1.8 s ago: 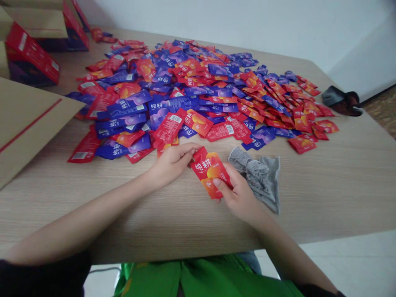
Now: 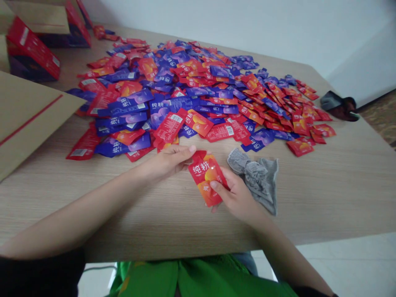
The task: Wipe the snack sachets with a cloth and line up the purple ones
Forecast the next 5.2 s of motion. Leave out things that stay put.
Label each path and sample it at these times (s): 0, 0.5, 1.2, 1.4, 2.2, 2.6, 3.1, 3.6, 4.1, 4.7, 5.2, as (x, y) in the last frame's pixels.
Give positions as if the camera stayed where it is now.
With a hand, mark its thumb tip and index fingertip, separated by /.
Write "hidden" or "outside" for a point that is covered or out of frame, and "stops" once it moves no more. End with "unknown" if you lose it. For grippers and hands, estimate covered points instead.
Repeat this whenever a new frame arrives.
grey cloth: (259, 177) (259, 177) (259, 177) (258, 174) (214, 174) (254, 184) (237, 183) (224, 175) (255, 188) (253, 189) (241, 173)
red snack sachet: (207, 177) (206, 180) (207, 184) (209, 182) (210, 179) (211, 178) (208, 176) (209, 172) (217, 170) (214, 172) (211, 171)
left hand: (201, 148)/(209, 163) (205, 161)/(212, 163) (203, 172)/(208, 163) (207, 182)/(208, 161) (194, 197)/(193, 178) (196, 201)/(194, 176) (196, 200)/(195, 178) (194, 198)/(198, 179) (206, 174)/(204, 160) (203, 193)/(206, 172) (196, 186)/(202, 170)
right hand: (209, 182)/(204, 175) (207, 183)/(203, 178) (211, 187)/(214, 176) (232, 179)/(236, 164) (191, 173)/(187, 162) (237, 175)/(234, 164) (216, 185)/(210, 182) (208, 177)/(200, 169) (246, 169)/(240, 162) (251, 170)/(245, 163) (217, 170)/(213, 164)

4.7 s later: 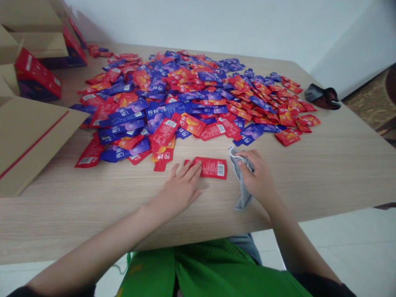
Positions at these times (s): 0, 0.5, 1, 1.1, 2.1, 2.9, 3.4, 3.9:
grey cloth: (244, 177) (234, 165) (219, 169) (227, 170) (231, 173) (249, 170) stops
red snack sachet: (210, 167) (207, 167) (209, 164) (210, 164) (207, 163) (210, 113) (201, 75) (206, 81)
left hand: (201, 187)/(202, 168) (194, 181)/(198, 166) (193, 180)/(196, 171) (193, 180)/(197, 169) (204, 173)/(196, 160) (205, 114)/(201, 121) (199, 75)/(197, 79) (200, 80)/(196, 71)
right hand: (241, 161)/(235, 155) (212, 165)/(209, 160) (203, 173)/(198, 172) (212, 174)/(206, 172) (223, 169)/(215, 162) (227, 123)/(229, 110) (235, 79)/(233, 76) (275, 115)/(274, 118)

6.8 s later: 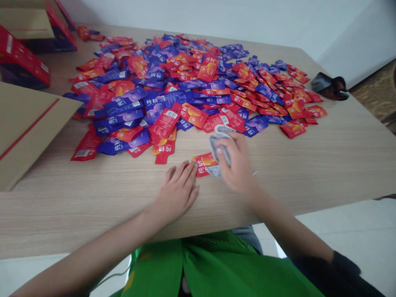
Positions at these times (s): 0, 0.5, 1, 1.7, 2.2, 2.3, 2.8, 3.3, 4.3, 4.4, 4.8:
grey cloth: (223, 153) (250, 159) (242, 161) (249, 162) (243, 162) (237, 151) (244, 151) (252, 153) (239, 150) (242, 158) (246, 166)
red snack sachet: (207, 164) (212, 162) (210, 163) (213, 161) (211, 160) (214, 153) (210, 154) (209, 155) (209, 153) (209, 155) (210, 152)
left hand: (197, 187)/(198, 169) (195, 185)/(201, 168) (188, 183)/(200, 168) (193, 180)/(200, 168) (205, 168)/(200, 155) (202, 162)/(201, 153) (196, 178)/(198, 161) (192, 180)/(197, 162) (189, 181)/(198, 162) (189, 180)/(199, 162) (193, 168)/(196, 165)
right hand: (219, 153)/(213, 147) (232, 157)/(227, 149) (225, 163)/(218, 158) (237, 161)/(229, 156) (222, 158)/(218, 147) (224, 153)/(220, 146) (225, 143)/(223, 138) (229, 151)/(224, 147) (221, 155)/(214, 150) (215, 161)/(206, 156) (226, 149)/(225, 148)

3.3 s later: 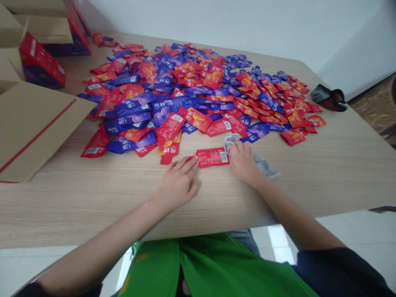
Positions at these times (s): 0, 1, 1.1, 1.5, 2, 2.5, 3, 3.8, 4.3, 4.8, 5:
grey cloth: (252, 158) (241, 154) (244, 161) (247, 169) (236, 140) (277, 147) (269, 200) (252, 183) (240, 183) (240, 182) (249, 188)
red snack sachet: (212, 158) (211, 155) (211, 158) (213, 155) (210, 122) (191, 68) (192, 76) stops
purple snack sachet: (257, 132) (257, 132) (257, 132) (257, 132) (257, 132) (250, 132) (230, 164) (221, 167) (225, 163) (220, 165) (226, 165)
left hand: (194, 181)/(200, 164) (191, 182)/(201, 164) (191, 181)/(201, 164) (196, 169)/(199, 167) (210, 126)/(209, 124) (196, 74)/(185, 69) (224, 141)/(221, 142) (210, 185)/(214, 171) stops
right hand: (231, 155)/(226, 150) (224, 158)/(217, 153) (217, 163)/(209, 159) (228, 153)/(227, 151) (216, 125)/(215, 115) (255, 131)/(254, 120) (238, 165)/(240, 153) (233, 166)/(228, 161) (220, 168)/(214, 164) (230, 167)/(224, 163) (227, 175)/(222, 173)

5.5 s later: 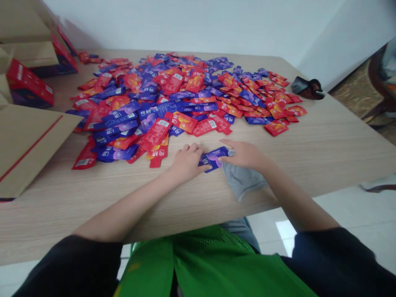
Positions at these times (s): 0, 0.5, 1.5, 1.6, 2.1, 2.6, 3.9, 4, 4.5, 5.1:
grey cloth: (243, 177) (246, 175) (235, 144) (223, 156) (235, 144) (245, 177) (268, 129) (286, 151) (274, 182) (222, 165)
purple snack sachet: (213, 158) (210, 156) (209, 157) (204, 159) (208, 157) (206, 158) (184, 79) (179, 87) stops
red snack sachet: (276, 128) (276, 128) (276, 128) (276, 128) (276, 128) (276, 128) (273, 107) (274, 128) (235, 161) (208, 158)
left hand: (208, 166)/(203, 156) (196, 166)/(204, 155) (191, 181)/(200, 166) (191, 180)/(199, 166) (191, 180)/(200, 166) (196, 163)/(196, 157) (193, 80)/(194, 70) (207, 85)/(211, 75) (231, 144)/(243, 144) (203, 176)/(208, 164)
right hand: (222, 157)/(223, 144) (224, 162)/(221, 160) (222, 143)/(217, 141) (208, 152)/(203, 150) (222, 145)/(217, 145) (224, 154)/(224, 148) (257, 110)/(261, 107) (270, 124)/(275, 121) (245, 166)/(236, 153) (212, 150)/(214, 141)

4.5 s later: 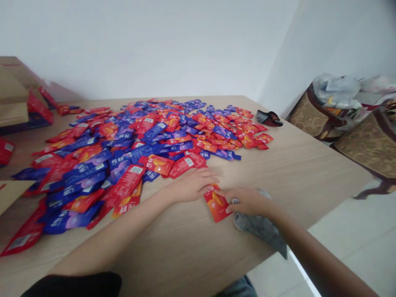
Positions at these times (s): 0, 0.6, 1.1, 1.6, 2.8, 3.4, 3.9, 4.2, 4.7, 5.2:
grey cloth: (260, 224) (200, 216) (231, 203) (232, 194) (241, 201) (233, 197) (191, 211) (214, 200) (208, 206) (209, 213)
red snack sachet: (217, 203) (187, 205) (198, 198) (198, 198) (198, 195) (193, 198) (183, 213) (186, 210) (185, 211) (188, 204)
left hand: (208, 186)/(220, 184) (182, 230)/(188, 212) (185, 232)/(190, 210) (185, 232)/(189, 209) (184, 229)/(188, 208) (176, 208)/(184, 203) (170, 247)/(176, 225) (169, 247)/(176, 223) (168, 245)/(177, 223) (168, 243)/(177, 222)
right hand: (228, 208)/(217, 193) (188, 198)/(189, 187) (218, 186)/(209, 178) (213, 187)/(207, 180) (223, 189)/(218, 186) (212, 201)/(205, 198) (176, 205)/(175, 195) (197, 203)/(189, 195) (189, 213)/(182, 209) (192, 219)/(182, 216)

